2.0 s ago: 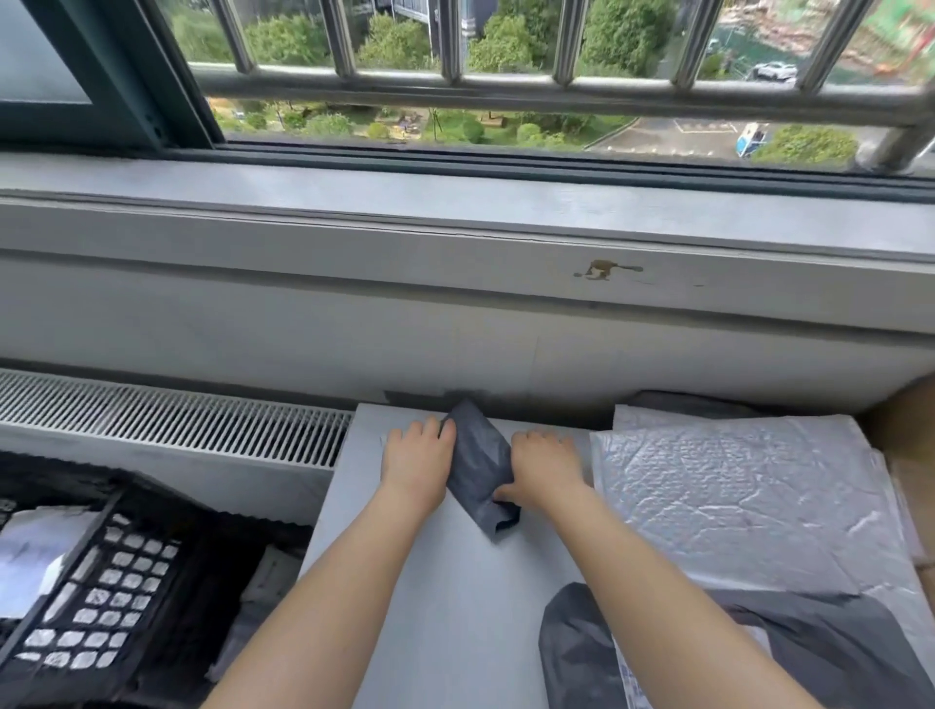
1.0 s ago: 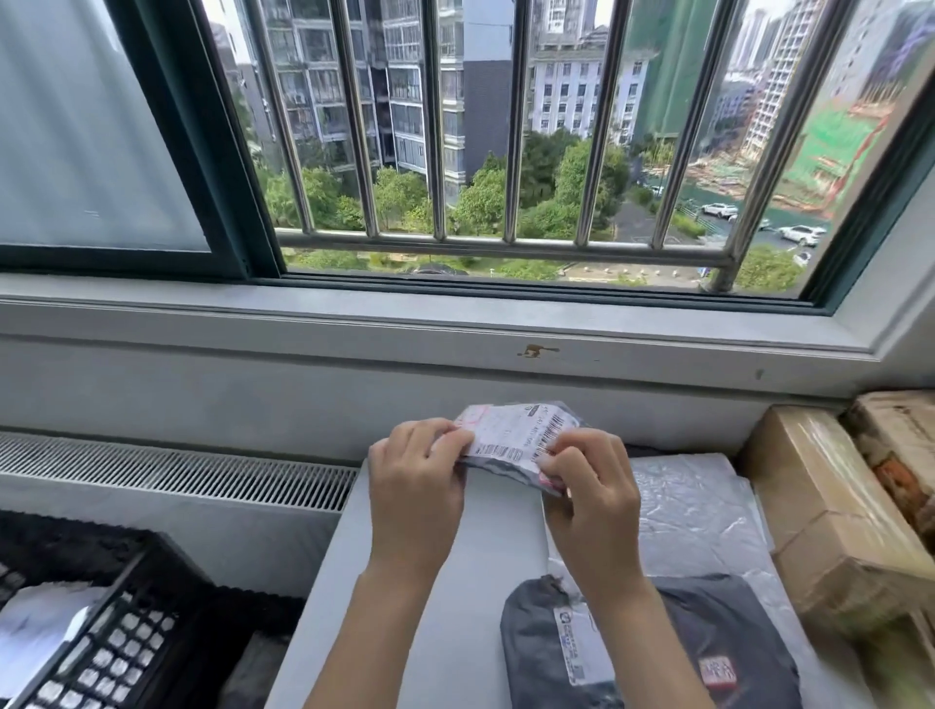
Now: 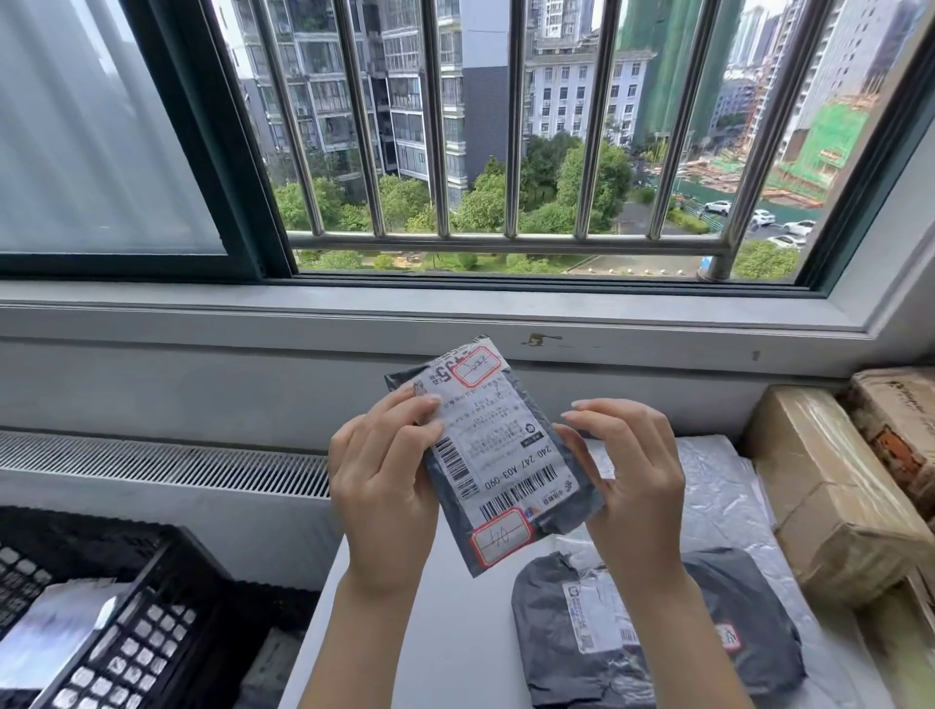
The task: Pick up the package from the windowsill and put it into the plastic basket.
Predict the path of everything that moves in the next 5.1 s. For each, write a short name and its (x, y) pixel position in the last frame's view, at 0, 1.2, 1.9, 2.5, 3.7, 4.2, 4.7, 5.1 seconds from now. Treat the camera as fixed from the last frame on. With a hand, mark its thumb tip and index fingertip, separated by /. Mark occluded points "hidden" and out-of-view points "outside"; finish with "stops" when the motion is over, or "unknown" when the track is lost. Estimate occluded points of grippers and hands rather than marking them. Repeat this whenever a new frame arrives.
small dark gray mailer bag: (494, 450) (477, 438) (526, 453) (355, 530) outside outside outside outside
left hand: (438, 410)/(437, 427) (431, 432)/(460, 415) (467, 477)/(460, 406) (232, 559)/(271, 529) outside outside outside outside
right hand: (562, 425)/(569, 414) (522, 456)/(506, 446) (602, 445)/(596, 433) (435, 474)/(399, 441) outside outside outside outside

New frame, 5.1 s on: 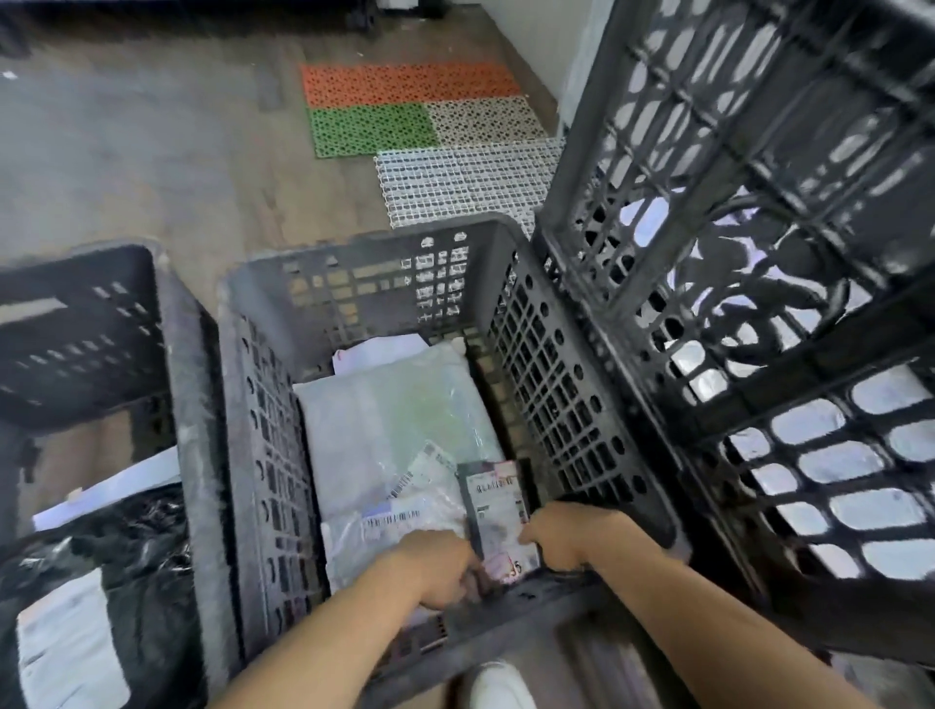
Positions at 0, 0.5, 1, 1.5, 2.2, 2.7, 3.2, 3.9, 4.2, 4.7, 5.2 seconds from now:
left hand: (459, 575)/(468, 565) (415, 562)/(428, 536) (396, 565)/(397, 547) (431, 404)/(377, 332) unknown
right hand: (553, 543)/(524, 532) (520, 520)/(477, 513) (527, 524)/(486, 519) (931, 329)/(781, 311) unknown

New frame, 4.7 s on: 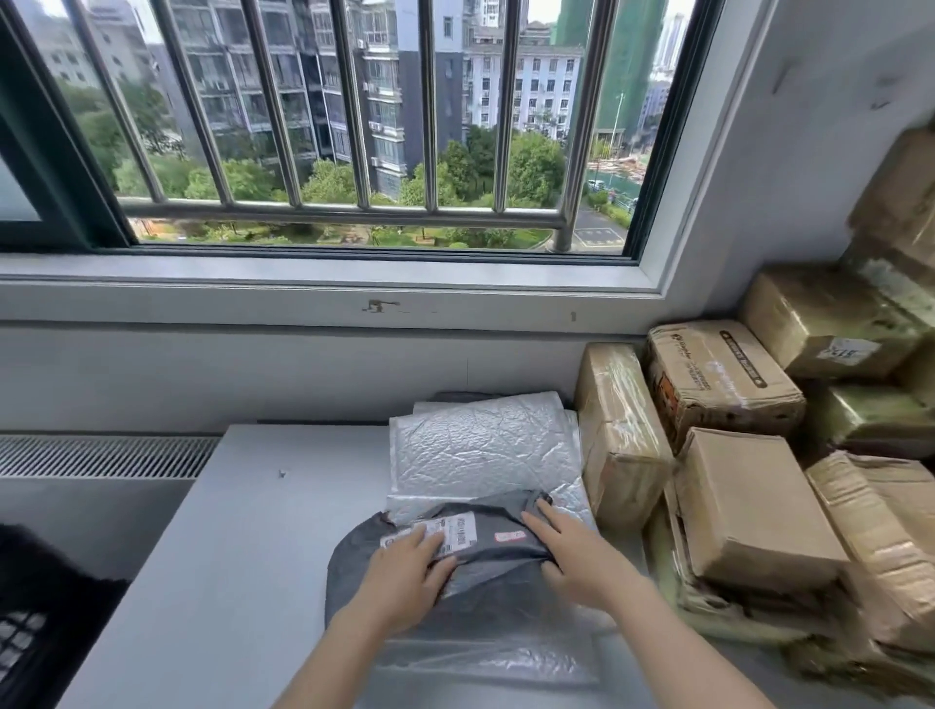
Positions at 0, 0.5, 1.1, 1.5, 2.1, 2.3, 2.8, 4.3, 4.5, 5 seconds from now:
large dark gray mailer bag: (465, 550) (368, 432) (148, 536) outside outside outside outside outside outside outside
left hand: (462, 551)/(441, 531) (322, 517)/(321, 419) outside/(19, 579) outside unknown
right hand: (540, 554)/(521, 501) (494, 476)/(493, 410) (264, 533)/(250, 492) outside unknown

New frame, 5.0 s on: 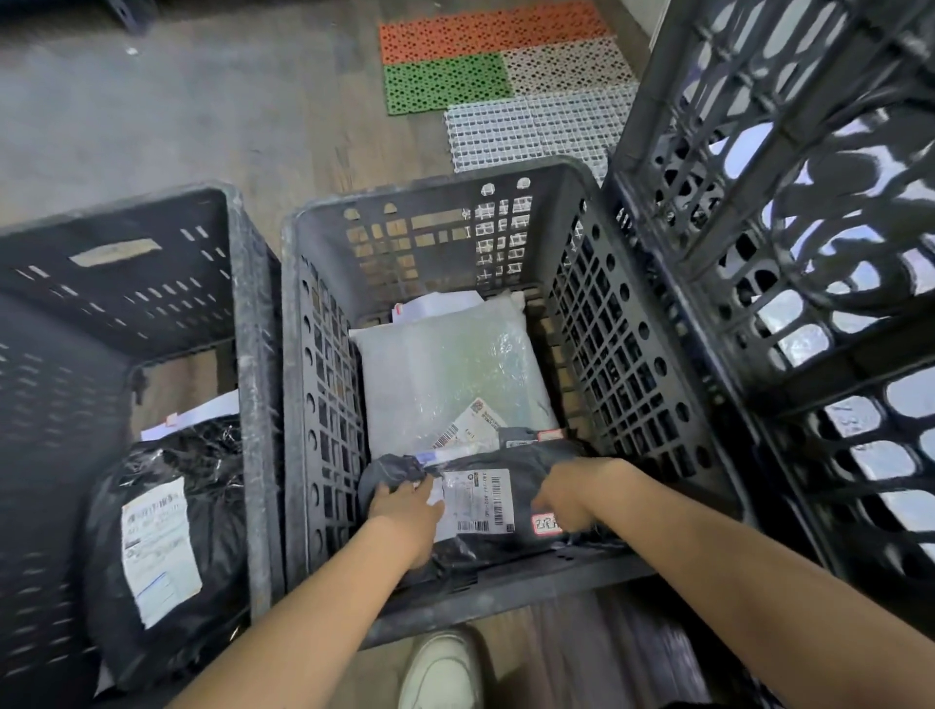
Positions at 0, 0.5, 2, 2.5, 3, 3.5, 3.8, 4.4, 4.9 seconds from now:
right hand: (568, 508)/(547, 508) (550, 507)/(527, 494) unknown

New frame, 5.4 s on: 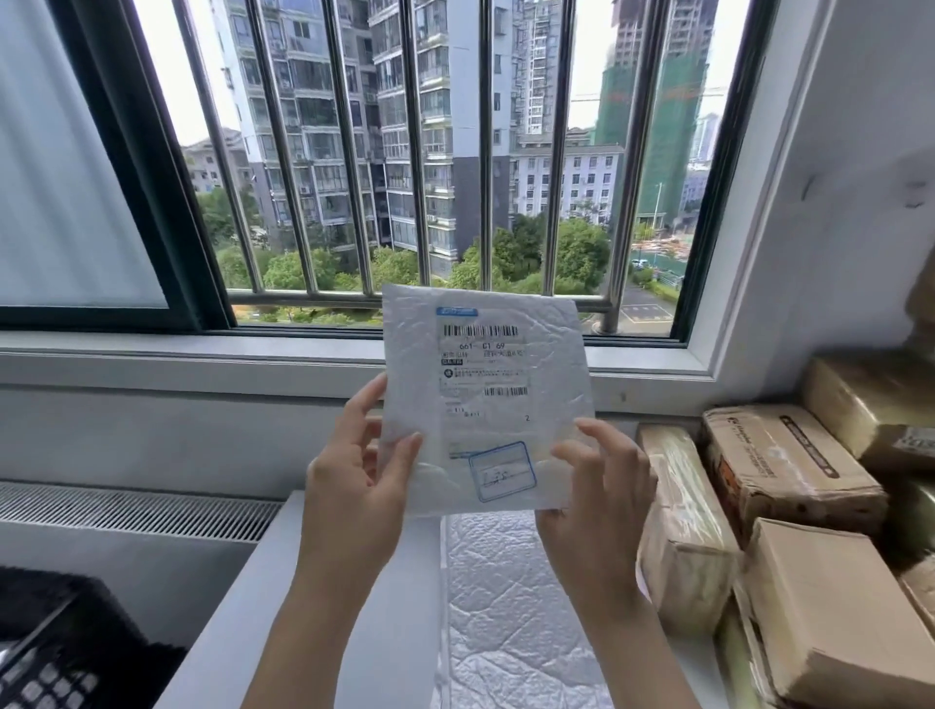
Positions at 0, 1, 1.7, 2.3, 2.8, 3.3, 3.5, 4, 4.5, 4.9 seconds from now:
small white bubble mailer: (488, 401) outside outside outside outside outside outside outside outside outside
left hand: (418, 433)/(393, 374) outside outside outside outside outside outside outside outside outside
right hand: (560, 473)/(559, 444) outside outside outside outside outside outside outside outside outside

